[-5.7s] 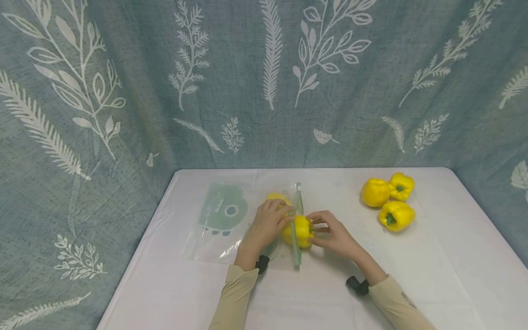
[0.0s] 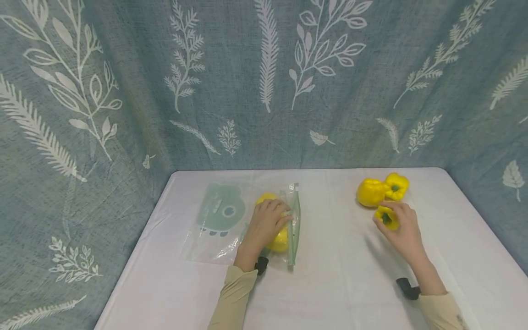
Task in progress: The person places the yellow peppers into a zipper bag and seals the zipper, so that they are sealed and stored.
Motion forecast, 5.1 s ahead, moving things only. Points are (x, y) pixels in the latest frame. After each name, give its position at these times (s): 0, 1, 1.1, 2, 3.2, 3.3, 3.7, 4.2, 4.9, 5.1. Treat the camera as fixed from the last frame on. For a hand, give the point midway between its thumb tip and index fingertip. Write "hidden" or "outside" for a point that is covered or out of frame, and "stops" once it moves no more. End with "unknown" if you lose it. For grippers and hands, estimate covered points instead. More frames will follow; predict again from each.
yellow bell pepper: (389, 217) (390, 215) (390, 215) (394, 215) (401, 216) (400, 217) (394, 218) (384, 217) (368, 214) (363, 215)
right hand: (364, 211) (372, 213) (372, 214) (379, 211) (393, 209) (391, 210) (386, 210) (375, 209) (358, 208) (354, 208)

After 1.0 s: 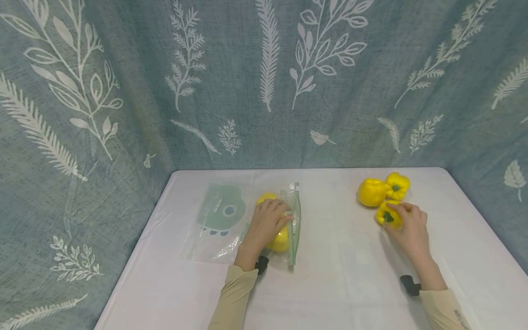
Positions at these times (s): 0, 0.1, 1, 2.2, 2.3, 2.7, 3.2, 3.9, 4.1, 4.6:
yellow bell pepper: (390, 214) (390, 215) (394, 215) (402, 216) (400, 217) (394, 218) (384, 217) (368, 214) (364, 215) (354, 214)
right hand: (373, 213) (372, 214) (379, 211) (393, 209) (392, 210) (386, 210) (375, 208) (359, 208) (355, 208) (345, 207)

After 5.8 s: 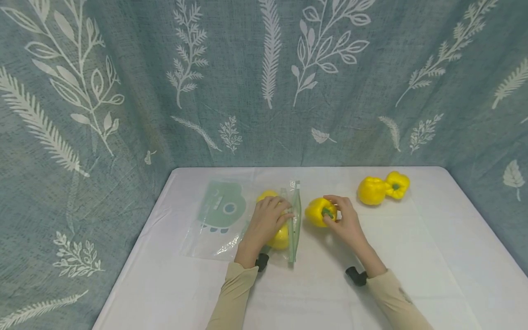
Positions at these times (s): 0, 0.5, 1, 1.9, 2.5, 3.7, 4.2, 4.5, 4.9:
yellow bell pepper: (321, 213) (311, 212) (305, 213) (301, 215) (296, 214) (289, 212) (287, 209) (285, 208) (286, 204)
yellow bell pepper: (267, 199) (267, 199) (267, 199) (267, 199) (267, 199) (262, 202) (259, 203) stops
right hand: (312, 205) (303, 204) (296, 206) (300, 210) (295, 208) (291, 211) stops

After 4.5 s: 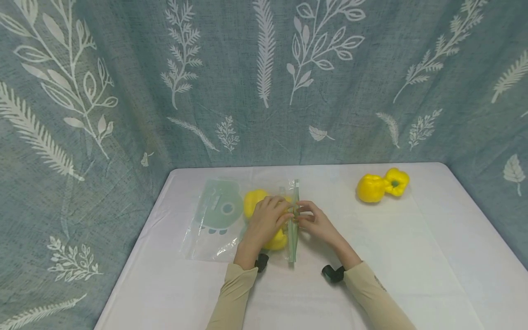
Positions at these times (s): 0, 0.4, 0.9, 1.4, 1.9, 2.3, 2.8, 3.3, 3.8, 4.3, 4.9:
right hand: (286, 209) (288, 208) (301, 200) (314, 196) (330, 188) (343, 182) (353, 177) (353, 178) (351, 180) (351, 182) (357, 186)

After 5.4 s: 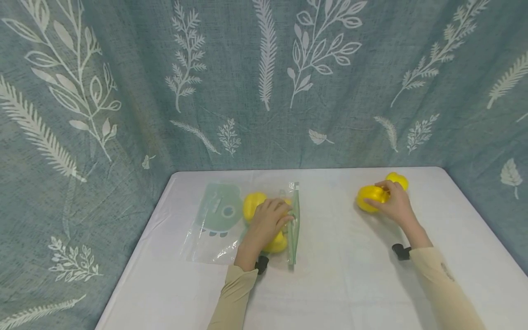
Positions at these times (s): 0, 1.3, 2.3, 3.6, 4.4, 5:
yellow bell pepper: (276, 243) (276, 243) (276, 243) (276, 243) (273, 244) (263, 241)
yellow bell pepper: (372, 199) (346, 202) (321, 210) (306, 223) (297, 229) (293, 233)
right hand: (358, 192) (334, 198) (311, 207) (296, 217) (290, 223) (293, 226)

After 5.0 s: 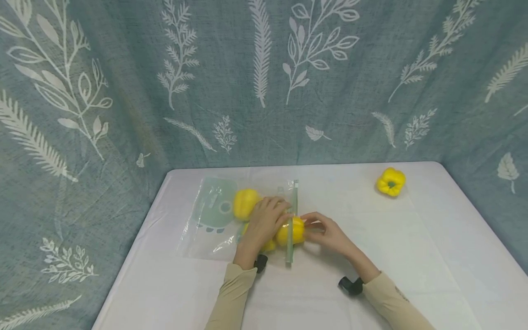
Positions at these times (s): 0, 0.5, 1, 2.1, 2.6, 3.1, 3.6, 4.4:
yellow bell pepper: (261, 239) (248, 234) (242, 233) (236, 233) stops
yellow bell pepper: (290, 231) (284, 235) (280, 237) (274, 240) stops
right hand: (290, 225) (286, 228) (284, 228) (277, 230) (275, 232) (283, 226) (299, 215) (332, 198)

